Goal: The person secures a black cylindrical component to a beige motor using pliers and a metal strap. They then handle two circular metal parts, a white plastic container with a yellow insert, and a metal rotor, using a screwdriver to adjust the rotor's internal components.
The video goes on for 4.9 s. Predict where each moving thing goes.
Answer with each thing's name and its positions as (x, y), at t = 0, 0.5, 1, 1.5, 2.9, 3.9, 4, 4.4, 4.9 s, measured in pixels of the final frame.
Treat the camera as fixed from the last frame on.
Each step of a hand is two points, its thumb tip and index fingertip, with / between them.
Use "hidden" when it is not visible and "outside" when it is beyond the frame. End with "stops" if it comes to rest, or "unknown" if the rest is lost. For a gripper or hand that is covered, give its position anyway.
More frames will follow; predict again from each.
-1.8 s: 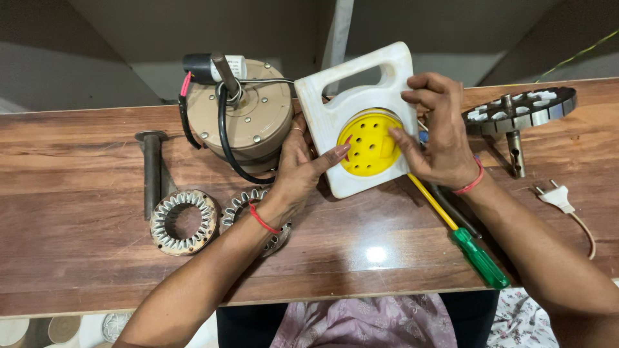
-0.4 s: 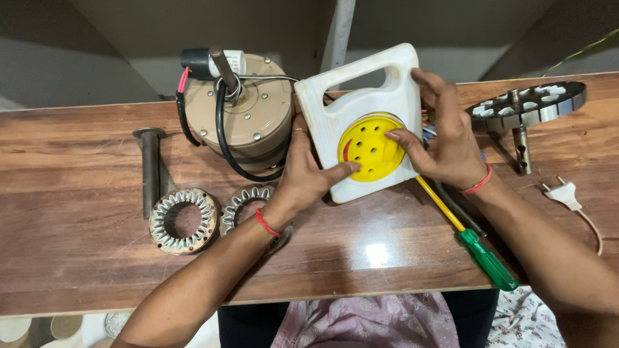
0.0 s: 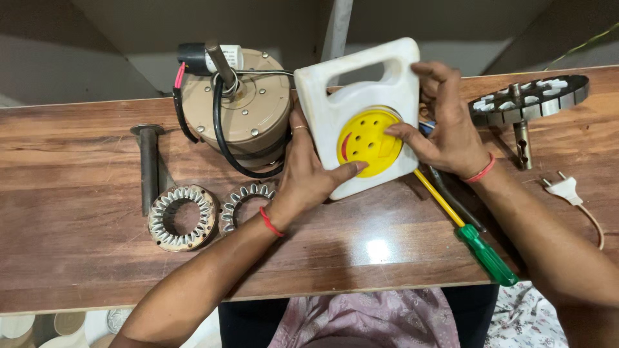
white extension cord reel with yellow socket: (361, 120) (365, 115) (363, 112) (363, 114) (465, 62) (328, 115) (328, 117) (331, 119) (328, 111)
left hand: (363, 164)/(316, 96) (348, 158)/(294, 93) (349, 154)/(299, 91) (349, 149)/(298, 91) (364, 164)/(321, 88) (321, 140)/(266, 90) (324, 139)/(266, 87) (317, 135)/(270, 95) (299, 133)/(254, 99)
right hand: (385, 128)/(421, 68) (383, 123)/(432, 58) (390, 116)/(412, 89) (381, 126)/(412, 87) (503, 89)/(560, 24) (432, 128)/(427, 114) (425, 147)/(423, 131) (416, 183)/(420, 149) (430, 153)/(434, 136)

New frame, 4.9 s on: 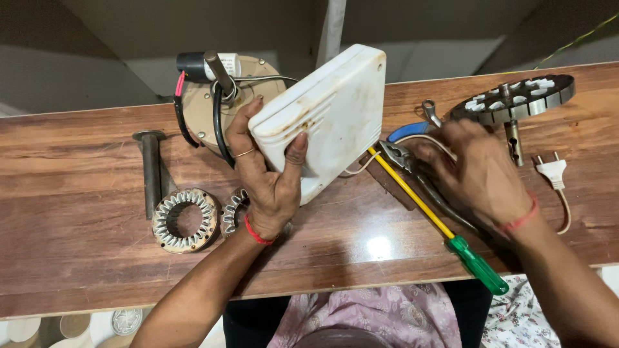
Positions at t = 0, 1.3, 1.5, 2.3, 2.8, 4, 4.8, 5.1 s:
white extension cord reel with yellow socket: (325, 118) (384, 148) (384, 149) (377, 139) (338, 112) (359, 114) stops
yellow screwdriver with green handle: (435, 220) (435, 220) (435, 220) (435, 220) (435, 220) (492, 159) (467, 112) (442, 139)
left hand: (298, 140)/(253, 108) (359, 162)/(330, 123) (359, 161)/(330, 123) (348, 151)/(322, 125) (318, 129)/(274, 105) (345, 140)/(306, 100) (338, 146)/(308, 120) (335, 144)/(301, 117)
right hand: (425, 155)/(429, 139) (427, 122)/(416, 100) (426, 122)/(414, 101) (449, 103)/(419, 91) (431, 151)/(440, 144) (510, 154)/(497, 151) (471, 126)/(469, 118) (457, 149)/(451, 137)

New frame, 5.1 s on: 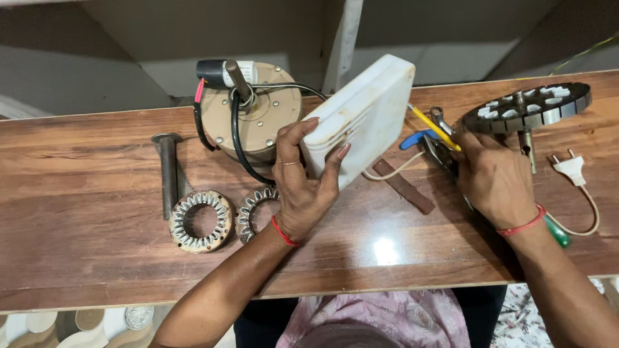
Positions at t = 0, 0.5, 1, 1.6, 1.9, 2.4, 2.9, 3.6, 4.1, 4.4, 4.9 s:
white extension cord reel with yellow socket: (363, 118) (368, 120) (366, 127) (363, 136) (356, 136) (359, 133) (361, 131) (357, 130) (361, 132) (360, 136) (370, 76)
yellow screwdriver with green handle: (451, 143) (415, 124) (498, 184) stops
brown sandpaper strip: (403, 187) (403, 187) (399, 166) (449, 127) (395, 131) (381, 142) (399, 109) (400, 106) (408, 101) (417, 112) hidden
left hand: (343, 148)/(309, 121) (340, 144)/(314, 111) (351, 143)/(319, 117) (349, 151)/(326, 124) (351, 153)/(324, 113) (352, 155)/(326, 111) (354, 154)/(329, 110) (350, 153)/(325, 112) (350, 156)/(325, 115) (345, 152)/(322, 112) (331, 112)/(306, 72)
right hand: (465, 153)/(460, 141) (401, 162)/(400, 146) (414, 191)/(408, 162) (452, 142)/(451, 134) (393, 124)/(403, 121) (393, 143)/(395, 135) (400, 140)/(388, 119) (406, 139)/(385, 110) (411, 132)/(395, 113) (421, 121)/(410, 102) (414, 128)/(396, 118)

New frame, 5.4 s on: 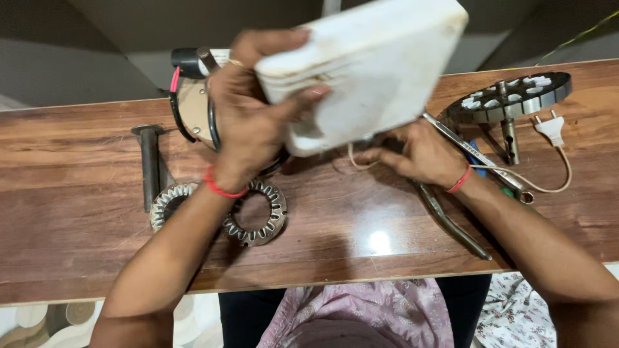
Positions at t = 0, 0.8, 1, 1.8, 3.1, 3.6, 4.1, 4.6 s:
white extension cord reel with yellow socket: (363, 75) (396, 83) (405, 73) (381, 101) (385, 79) (385, 79) (397, 92) (558, 145)
slotted metal rotor with shaft: (508, 100) (508, 100) (508, 100) (508, 100) (400, 145) (375, 165) (363, 162) (353, 157)
brown sandpaper strip: hidden (447, 116) (461, 106) (554, 56) hidden hidden hidden hidden
left hand: (324, 83)/(300, 41) (357, 101)/(397, 76) (373, 91)/(401, 59) (410, 151)/(422, 136) (375, 163)/(375, 68) (385, 215)/(367, 102) (379, 206)/(356, 106) (369, 205)/(358, 105)
right hand: (372, 157)/(369, 141) (404, 126)/(449, 81) (409, 125)/(462, 75) (527, 67)/(565, 50) (434, 118)/(420, 75) (376, 116)/(375, 104) (407, 58)/(418, 64) (564, 72)/(581, 64)

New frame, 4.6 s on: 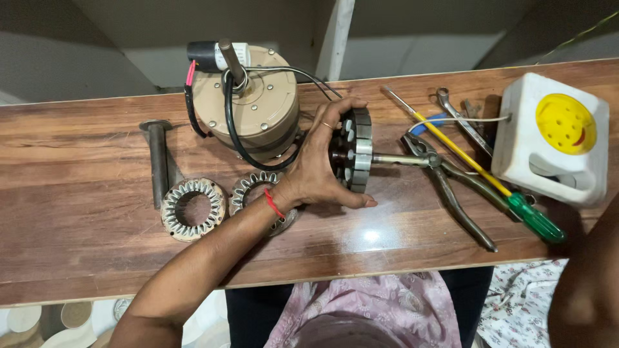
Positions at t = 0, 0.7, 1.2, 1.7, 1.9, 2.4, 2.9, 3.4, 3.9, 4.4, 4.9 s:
white extension cord reel with yellow socket: (555, 139) (571, 136) stops
slotted metal rotor with shaft: (356, 152) (352, 138) (354, 129) (350, 130) (349, 128) (358, 134) (356, 137) (361, 158) stops
brown sandpaper strip: hidden (398, 85) (387, 98) (380, 98) (379, 97) (381, 106) (374, 105) (379, 116) (375, 119) (371, 116) (379, 117)
left hand: (370, 199)/(360, 100) (328, 146)/(350, 105) (345, 103)/(352, 88) (342, 108)/(348, 91) (342, 109)/(349, 88) (358, 119)/(366, 93) (351, 120)/(357, 99) (348, 115)/(357, 97) (350, 118)/(354, 86) (349, 116)/(349, 80) (348, 115)/(345, 74)
right hand: (560, 68)/(577, 60) (418, 97)/(409, 65) (393, 99)/(391, 78) (377, 105)/(381, 70) (381, 105)/(382, 72) (372, 115)/(377, 87) (377, 108)/(367, 88) (373, 127)/(364, 121) (367, 122)/(368, 122) (364, 120)/(368, 121) (373, 121)/(368, 115)

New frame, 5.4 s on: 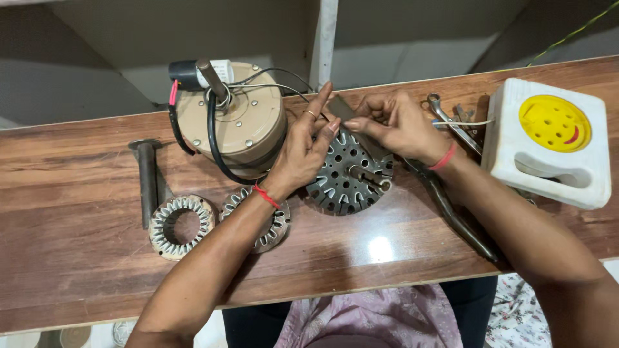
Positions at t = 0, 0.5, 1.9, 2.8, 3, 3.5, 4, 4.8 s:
slotted metal rotor with shaft: (348, 170) (351, 155) (356, 159) (357, 157) (358, 157) (356, 157) (354, 143) (353, 152)
brown sandpaper strip: (356, 124) (387, 92) (353, 118) (353, 117) (357, 113) (349, 107) (378, 84) (372, 106)
left hand: (337, 124)/(328, 80) (334, 121)/(328, 85) (360, 155)/(353, 120) (363, 153)/(354, 118) (367, 151)/(358, 110) (364, 149)/(358, 113) (356, 136)/(343, 111) (357, 143)/(350, 118)
right hand: (354, 127)/(356, 128) (392, 96)/(385, 105) (356, 126)/(357, 121) (361, 125)/(356, 117) (365, 123)/(365, 117) (364, 123)/(357, 120) (391, 92)/(377, 95) (386, 121)/(385, 112)

